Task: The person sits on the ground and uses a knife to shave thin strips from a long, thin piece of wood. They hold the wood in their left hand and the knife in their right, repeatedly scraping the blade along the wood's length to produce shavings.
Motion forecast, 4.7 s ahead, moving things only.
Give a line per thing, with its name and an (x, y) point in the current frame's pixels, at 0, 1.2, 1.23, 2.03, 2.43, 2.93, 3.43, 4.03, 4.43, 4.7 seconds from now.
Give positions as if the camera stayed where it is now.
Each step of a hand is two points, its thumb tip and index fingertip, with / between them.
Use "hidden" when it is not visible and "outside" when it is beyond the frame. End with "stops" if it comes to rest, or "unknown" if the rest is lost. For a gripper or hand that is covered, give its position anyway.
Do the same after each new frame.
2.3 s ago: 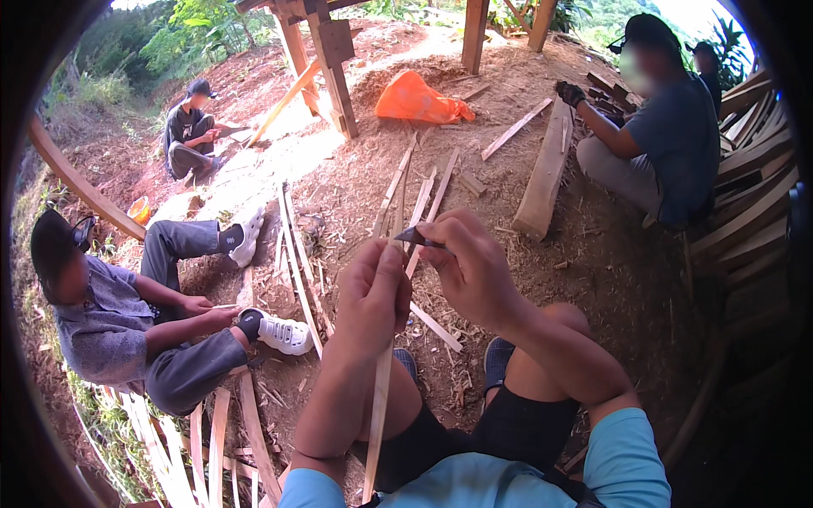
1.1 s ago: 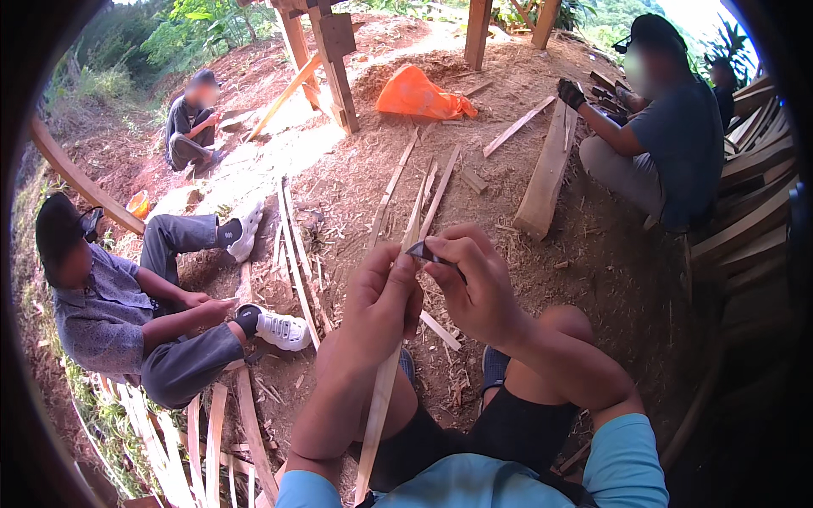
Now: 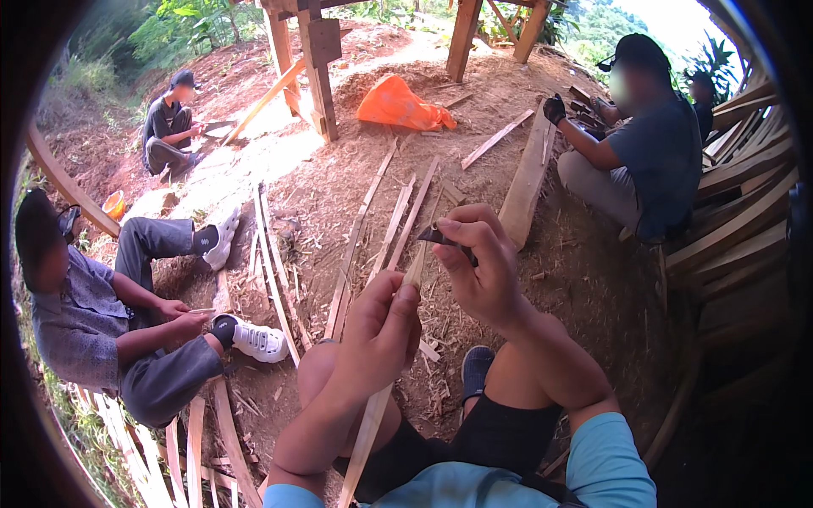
long thin tapered wooden strip: (381, 391) (381, 396) (382, 395) (385, 394) (393, 392) (397, 391) (391, 409) stops
carving knife with dark blade: (441, 237) (464, 216) (464, 213) (442, 229) (468, 207) (472, 213) (449, 248) (457, 228) (493, 195) (499, 197)
left hand: (412, 286)/(421, 298) (414, 286)/(422, 299) (413, 286)/(421, 298) (406, 288)/(413, 305) (414, 289)/(421, 306) (424, 290)/(426, 302) (426, 299)/(423, 292) stops
right hand: (437, 245)/(443, 228) (454, 229)/(462, 214) (454, 230)/(461, 216) (442, 240)/(451, 224) (460, 225)/(472, 212) (468, 227)/(480, 213) (457, 249)/(469, 234) (459, 240)/(469, 226) (483, 217)/(496, 205) (498, 207)/(507, 199)

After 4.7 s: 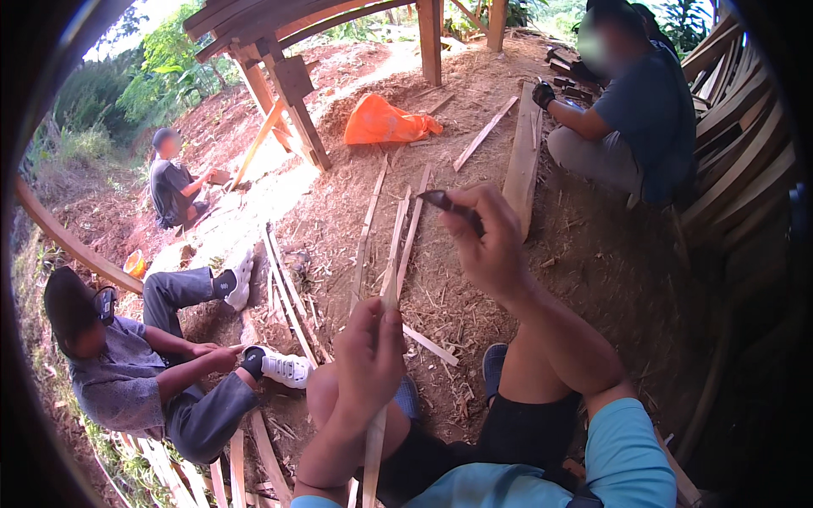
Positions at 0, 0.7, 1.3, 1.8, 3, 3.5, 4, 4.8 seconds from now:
long thin tapered wooden strip: (379, 417) (372, 382) (371, 392) (369, 393) (370, 398) (372, 409) (354, 408) (359, 407)
carving knife with dark blade: (446, 203) (412, 268) (418, 251) (424, 239) (416, 270) (424, 269) (380, 293) (385, 266)
left hand: (397, 315)/(392, 307) (382, 310)/(410, 302) (385, 313)/(414, 313) (385, 310)/(412, 311) (395, 305)/(416, 305) (407, 301)/(425, 307) (377, 306)/(394, 306) (382, 310)/(397, 314)
right hand: (446, 213)/(455, 203) (419, 273)/(423, 252) (423, 263)/(430, 247) (425, 259)/(431, 242) (420, 273)/(426, 255) (430, 273)/(431, 259) (399, 292)/(395, 281) (397, 278)/(396, 265)

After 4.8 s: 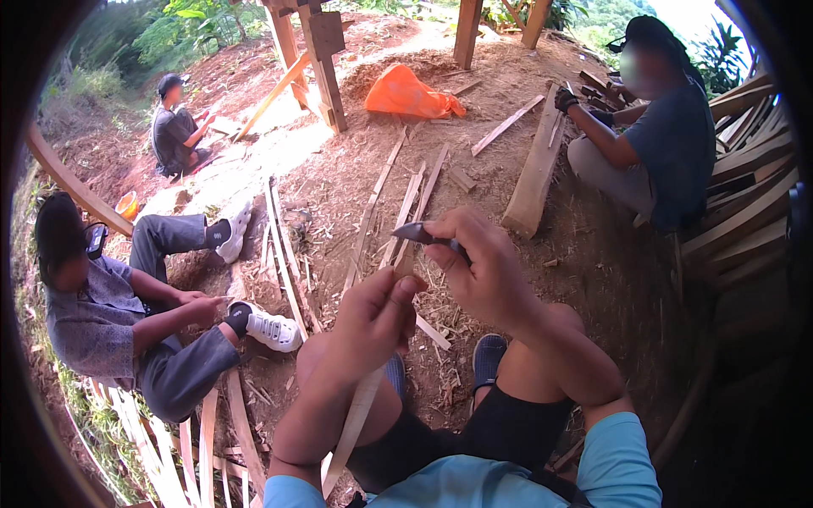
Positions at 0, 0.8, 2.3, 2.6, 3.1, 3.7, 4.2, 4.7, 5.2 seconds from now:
carving knife with dark blade: (423, 234) (423, 254) (442, 236) (436, 245) (422, 235) (398, 259) (404, 246) (411, 242) (414, 242)
left hand: (410, 281)/(423, 288) (420, 288)/(425, 302) (422, 263)/(423, 277) (419, 270)/(421, 281) (405, 278)/(413, 293) (399, 275)/(408, 292) (398, 279)/(407, 295) (402, 281)/(409, 298) (404, 282)/(402, 295)
right hand: (433, 249)/(436, 235) (436, 253)/(442, 243) (448, 243)/(456, 227) (444, 251)/(452, 236) (424, 257)/(434, 241) (416, 254)/(425, 244) (418, 247)/(428, 234) stops

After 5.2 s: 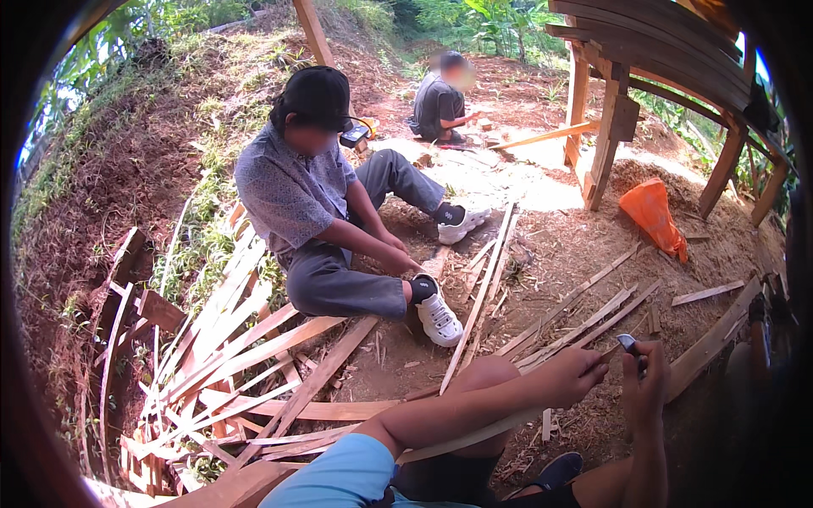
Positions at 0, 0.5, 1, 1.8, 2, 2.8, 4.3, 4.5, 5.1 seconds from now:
long thin tapered wooden strip: (508, 422) (514, 421) (519, 419) (518, 418) (523, 417) (544, 408) (532, 417) (534, 415) (563, 420)
carving knife with dark blade: (631, 347) (626, 351) (625, 350) (627, 340) (626, 350) (635, 342) (684, 310) (671, 322) (655, 386)
left hand: (608, 369)/(595, 376) (611, 369)/(604, 372) (615, 369)/(604, 368) (611, 362)/(605, 377) (613, 363)/(606, 376) (611, 351)/(604, 371) (607, 369)/(595, 388) (610, 360)/(605, 382) (616, 369)/(615, 386)
right hand: (632, 354)/(643, 348) (632, 357)/(640, 354) (629, 357)/(635, 352) (630, 353)/(638, 344) (630, 358)/(637, 348) (635, 353)/(646, 349) (670, 325)/(679, 326) (668, 333)/(675, 334) (657, 354)/(665, 339)

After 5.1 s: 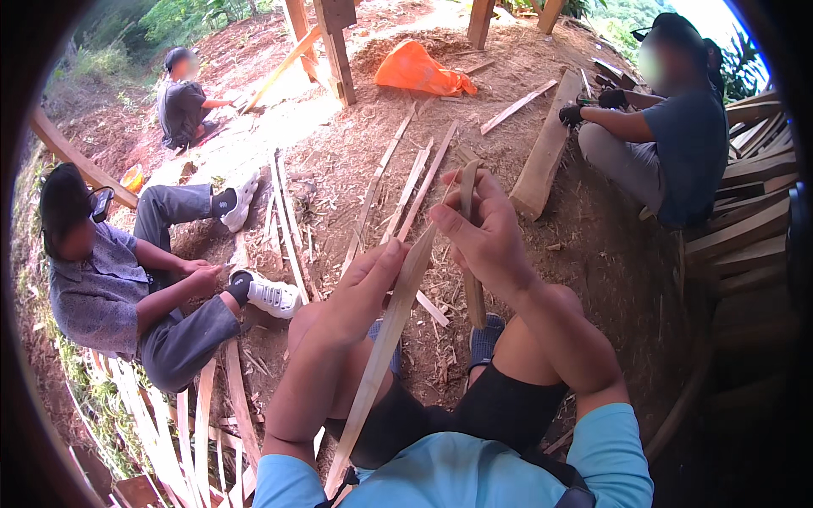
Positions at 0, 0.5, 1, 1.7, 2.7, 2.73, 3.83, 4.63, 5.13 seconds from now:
long thin tapered wooden strip: (387, 337) (367, 328) (371, 327) (367, 338) (364, 347) (365, 347) (372, 357) (389, 341) (396, 350)
carving knife with dark blade: (470, 235) (433, 235) (421, 227) (404, 238) (408, 205) (411, 199) (436, 210) (447, 183) (503, 201)
left hand: (403, 250)/(421, 264) (377, 232)/(397, 251) (390, 239)/(406, 233) (379, 236)/(393, 243) (375, 238)/(385, 257) (374, 237)/(386, 256) (397, 254)/(402, 275) (419, 255)/(423, 276) (427, 257)/(432, 272)
right hand: (440, 204)/(447, 180) (428, 245)/(435, 212) (425, 238)/(427, 211) (412, 247)/(412, 228) (415, 218)/(420, 203) (416, 212)/(422, 197) (438, 218)/(447, 204) (467, 177)/(477, 168) (475, 183)/(481, 165)

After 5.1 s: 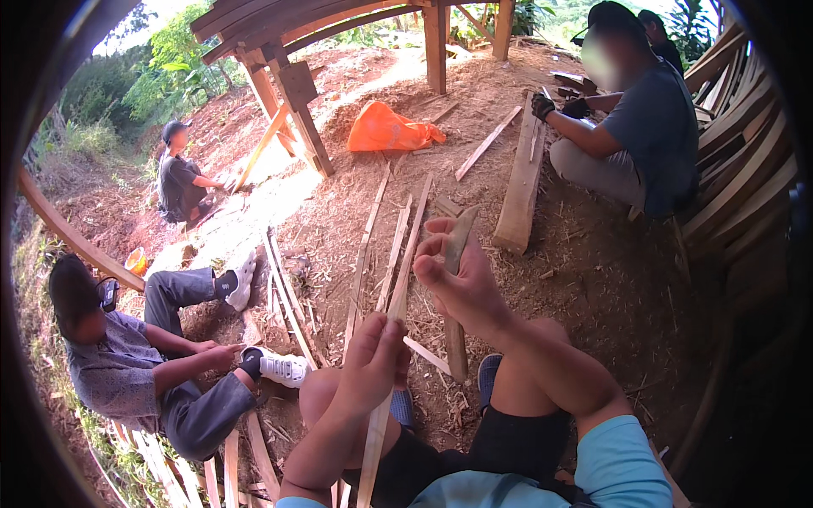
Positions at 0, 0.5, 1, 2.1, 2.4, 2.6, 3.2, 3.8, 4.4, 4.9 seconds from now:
long thin tapered wooden strip: (382, 406) (386, 423) (383, 395) (353, 402) (353, 399) (357, 389) (355, 401) (361, 406) (363, 408) (364, 415)
carving knife with dark blade: (453, 260) (480, 246) (484, 258) (400, 312) (399, 312) (400, 303) (385, 315) (391, 309) (378, 333) (386, 335)
left hand: (397, 322)/(405, 334) (412, 337)/(412, 348) (393, 324)/(401, 333) (357, 312)/(390, 333) (349, 314)/(386, 334) (350, 311)/(388, 332) (356, 312)/(383, 344) (367, 318)/(382, 350) (353, 327)/(380, 339) (339, 330)/(385, 345)
right hand: (421, 252)/(430, 229) (443, 242)/(448, 238) (453, 222)/(448, 218) (399, 322)/(396, 302) (395, 323)/(392, 300) (397, 315)/(395, 293) (393, 325)/(388, 303) (394, 317)/(394, 295) (383, 346)/(385, 322) (394, 347)/(391, 322)

